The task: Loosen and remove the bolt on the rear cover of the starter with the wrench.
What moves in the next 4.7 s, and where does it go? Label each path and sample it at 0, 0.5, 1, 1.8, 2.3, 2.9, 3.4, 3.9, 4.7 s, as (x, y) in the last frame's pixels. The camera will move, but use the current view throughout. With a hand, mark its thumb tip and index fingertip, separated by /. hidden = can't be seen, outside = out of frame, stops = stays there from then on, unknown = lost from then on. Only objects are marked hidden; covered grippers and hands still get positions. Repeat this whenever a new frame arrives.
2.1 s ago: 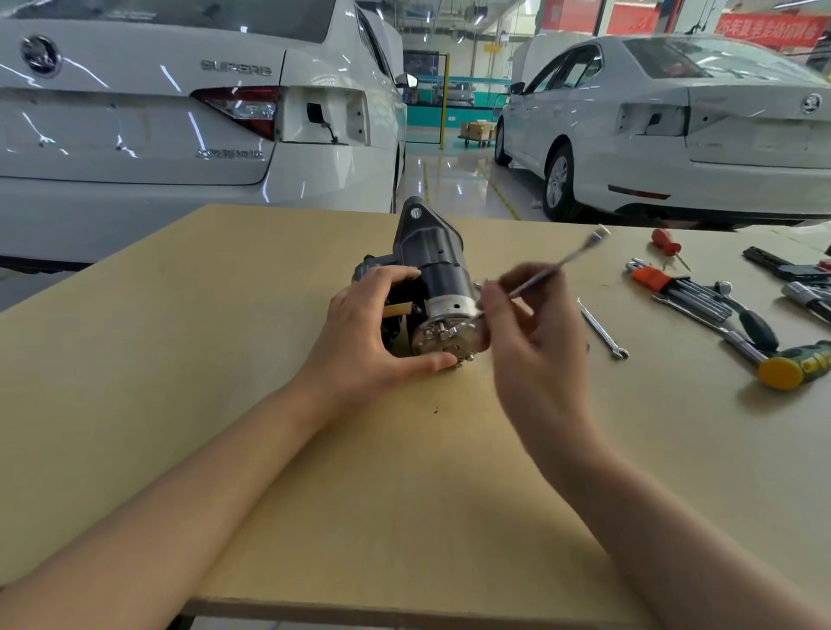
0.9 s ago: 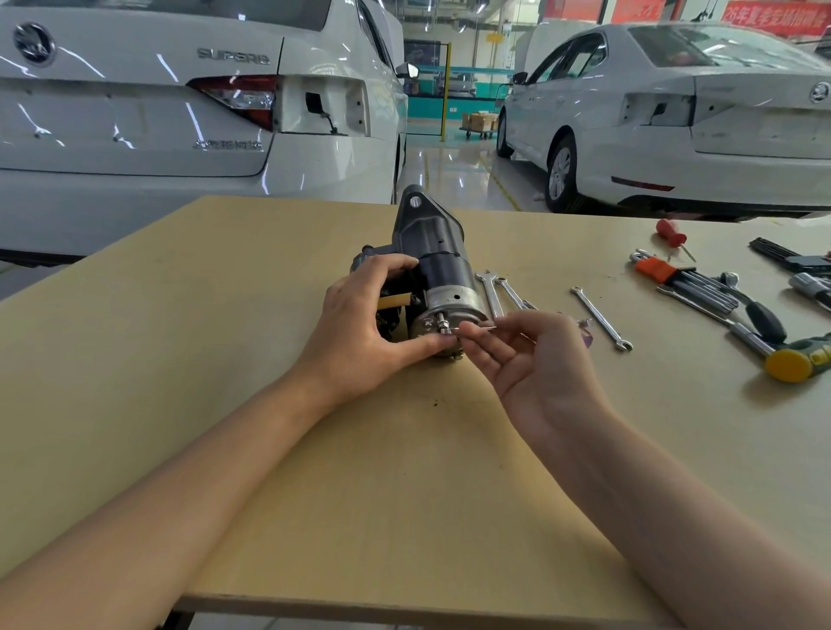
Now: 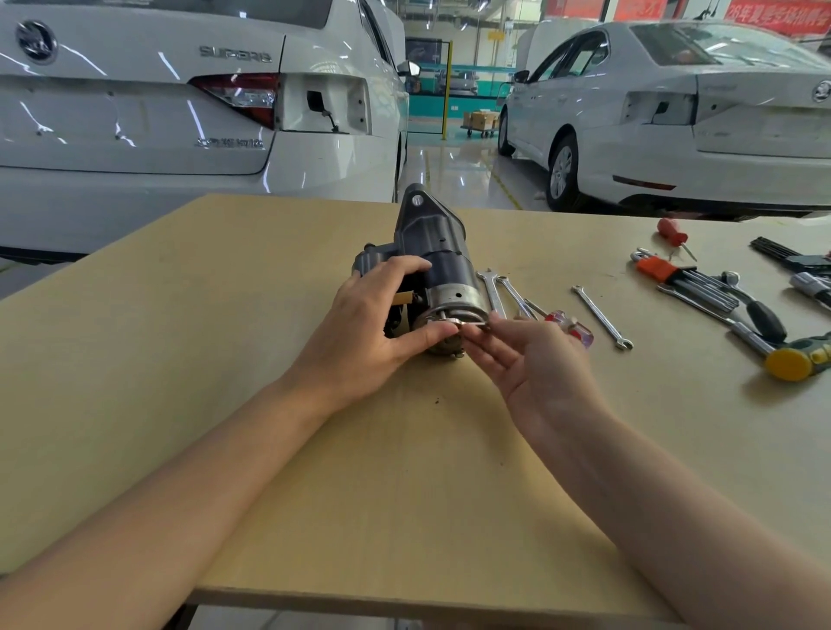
silver combination wrench: (486, 325) (502, 321) (518, 316) (382, 344) (520, 317) (513, 329) (433, 231) (393, 313) (510, 333)
left hand: (456, 326)/(430, 266) (450, 347)/(424, 263) (460, 342)/(423, 263) (434, 330)/(424, 263) (461, 348)/(425, 263) (457, 336)/(425, 264) (459, 323)/(430, 277) (430, 340)/(418, 255) (453, 335)/(425, 257)
right hand: (481, 318)/(491, 308) (431, 301)/(421, 297) (485, 312)/(490, 302) (406, 334)/(397, 330) (483, 307)/(493, 300) (476, 312)/(473, 317) (421, 236)/(417, 242) (409, 334)/(374, 325) (513, 323)/(512, 323)

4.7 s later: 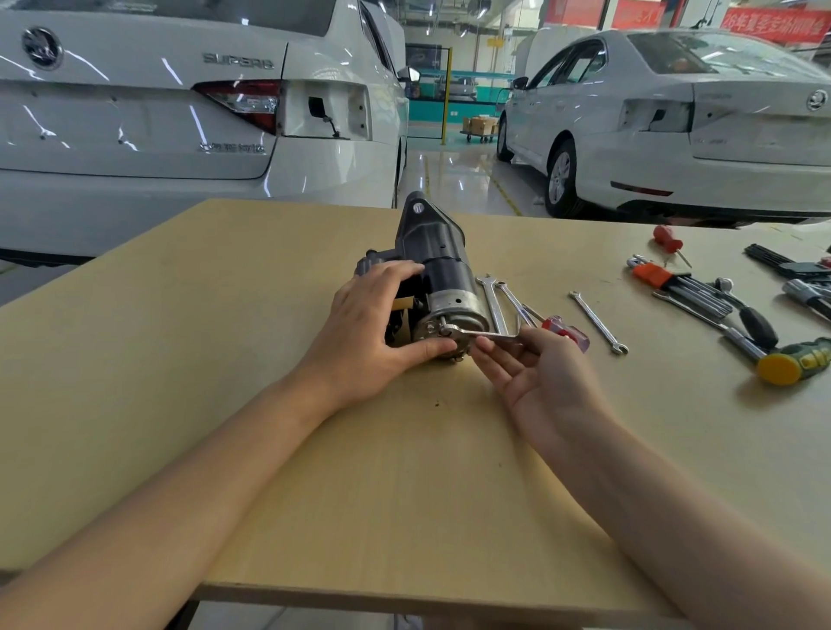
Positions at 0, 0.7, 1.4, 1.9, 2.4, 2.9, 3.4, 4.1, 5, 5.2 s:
silver combination wrench: (508, 338) (349, 365) (512, 333) (459, 249) (431, 281) (515, 332) (530, 292) (517, 304) (406, 276) (366, 378)
left hand: (452, 339)/(425, 263) (390, 300)/(384, 257) (438, 348)/(388, 252) (452, 354)/(393, 256) (424, 355)/(375, 254) (418, 356)/(376, 250) (421, 358)/(375, 251) (411, 357)/(376, 255) (410, 347)/(379, 251) (379, 333)/(376, 250)
right hand: (511, 328)/(510, 328) (393, 355)/(370, 354) (511, 329)/(519, 327) (441, 253)/(436, 267) (433, 299)/(419, 305) (518, 316)/(515, 324) (513, 277)/(504, 293) (503, 292)/(492, 308) (409, 293)/(411, 306) (375, 363)/(367, 372)

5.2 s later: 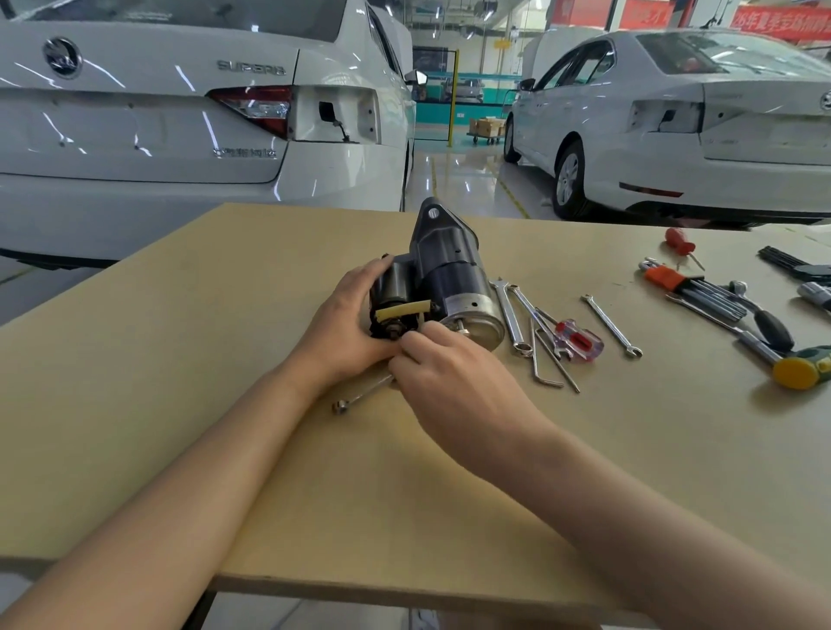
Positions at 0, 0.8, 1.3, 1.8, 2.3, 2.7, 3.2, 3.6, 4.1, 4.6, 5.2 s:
silver combination wrench: (386, 381) (531, 330) (385, 369) (531, 324) (512, 282) (361, 414) (533, 331) (409, 318) (521, 298) (535, 325) (392, 389)
left hand: (395, 337)/(392, 254) (420, 344)/(391, 258) (399, 337)/(392, 255) (419, 345)/(392, 257) (419, 346)/(394, 257) (414, 344)/(393, 259) (420, 346)/(390, 257) (417, 344)/(393, 258) (423, 348)/(393, 259) (418, 346)/(390, 256) (409, 340)/(392, 256)
right hand: (394, 366)/(386, 374) (519, 318)/(513, 322) (402, 357)/(395, 355) (514, 307)/(517, 312) (476, 287)/(482, 299) (372, 400)/(365, 394) (504, 317)/(506, 312) (433, 334)/(429, 335) (477, 308)/(487, 307) (509, 316)/(512, 312) (415, 373)/(395, 371)

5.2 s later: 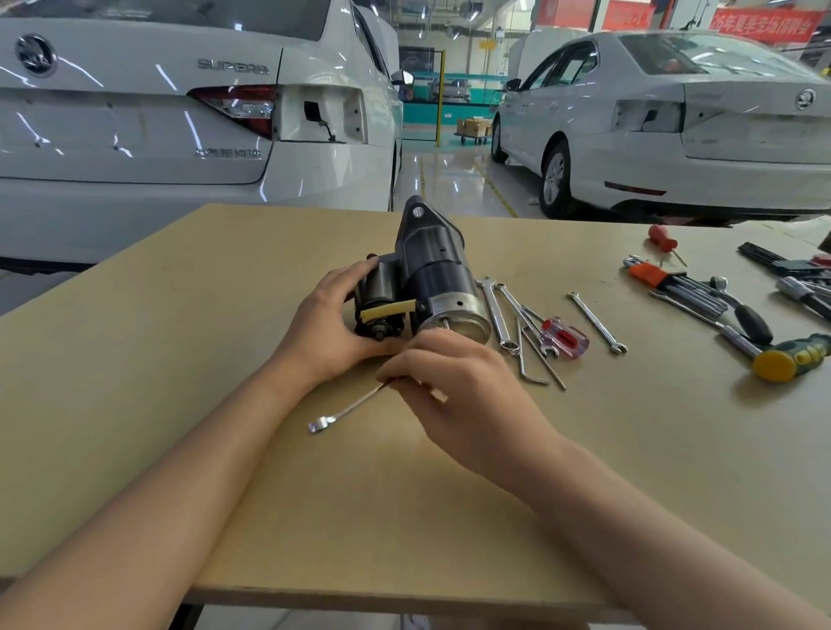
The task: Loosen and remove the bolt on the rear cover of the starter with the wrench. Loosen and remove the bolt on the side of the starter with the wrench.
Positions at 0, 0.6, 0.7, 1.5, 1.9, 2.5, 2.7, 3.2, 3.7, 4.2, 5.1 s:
silver combination wrench: (377, 390) (522, 318) (528, 304) (511, 289) (572, 320) (547, 365) (562, 373) stops
left hand: (396, 340)/(377, 255) (407, 347)/(376, 257) (407, 347)/(374, 257) (407, 348)/(370, 253) (457, 355)/(410, 327) (461, 325)/(454, 365) (454, 323)/(469, 357) (409, 324)/(446, 403) (452, 315)/(460, 351) (454, 329)/(460, 347) (456, 328)/(461, 349)
right hand: (400, 373)/(380, 371) (490, 307)/(501, 305) (488, 300)/(500, 300) (480, 285)/(470, 283) (557, 310)/(554, 306) (553, 349)/(547, 328) (522, 302)/(524, 299) (455, 324)/(435, 352) (429, 330)/(453, 351) (459, 320)/(455, 354) (448, 330)/(449, 365)

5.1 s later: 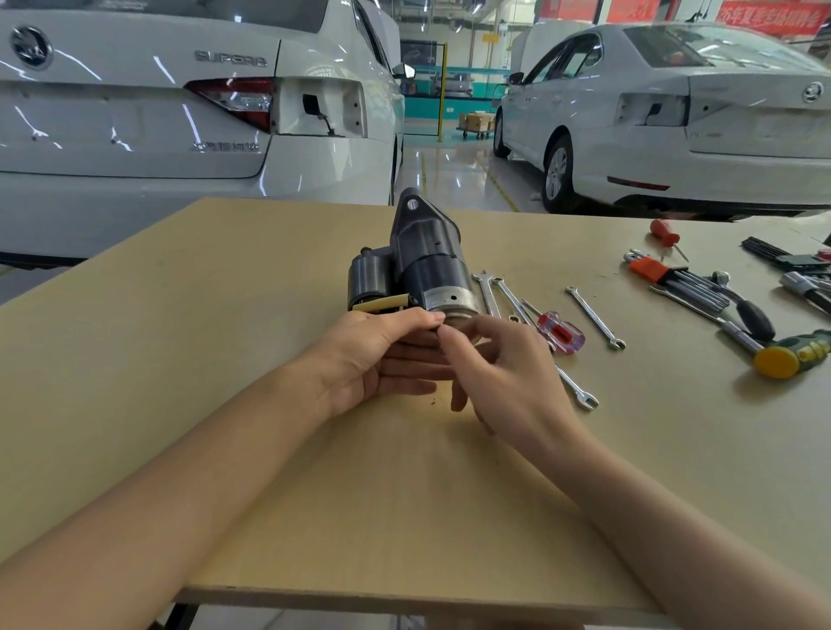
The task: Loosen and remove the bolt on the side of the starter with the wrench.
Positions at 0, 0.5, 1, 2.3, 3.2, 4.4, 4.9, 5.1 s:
long steel bolt: (443, 323) (439, 322) (438, 320) (434, 320) (434, 321) (444, 352) (566, 281) (589, 320)
left hand: (449, 322)/(454, 344) (452, 310)/(452, 342) (442, 326)/(452, 344) (438, 312)/(455, 353) (438, 310)/(455, 352) (457, 339)/(459, 357) (443, 307)/(449, 346) (444, 309)/(455, 348)
right hand: (441, 325)/(442, 361) (428, 326)/(451, 352) (439, 313)/(439, 346) (435, 321)/(433, 361) (435, 318)/(423, 361) (431, 392)/(476, 415) (587, 321)/(625, 373) (608, 333)/(645, 368)

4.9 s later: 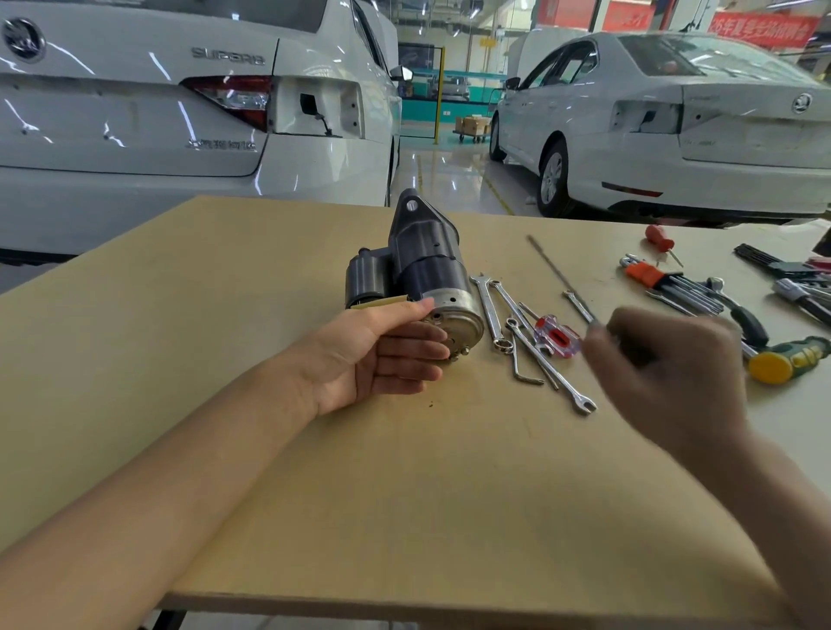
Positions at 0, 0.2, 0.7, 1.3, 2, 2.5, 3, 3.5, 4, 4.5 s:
long steel bolt: hidden (586, 324) (572, 328) (563, 336) stops
small silver combination wrench: (582, 310) (582, 310) (582, 310) (588, 319) (583, 242) (506, 270) (510, 301) (496, 314) (476, 325) (481, 333)
left hand: (443, 309)/(448, 348) (443, 311)/(453, 350) (430, 302)/(443, 340) (334, 248)/(366, 277) (387, 265)/(408, 300) (425, 307)/(440, 298) (387, 309)/(406, 285) (448, 349)/(405, 252) (442, 338)/(410, 296) (433, 338)/(409, 311)
right hand: (587, 325)/(624, 377) (605, 337)/(642, 373) (587, 351)/(627, 384) (600, 335)/(624, 338) (558, 277)/(550, 275) (488, 280)/(475, 273) (485, 297)/(472, 308) (479, 311)/(467, 312) (463, 331)/(450, 326) (477, 331)/(473, 322)

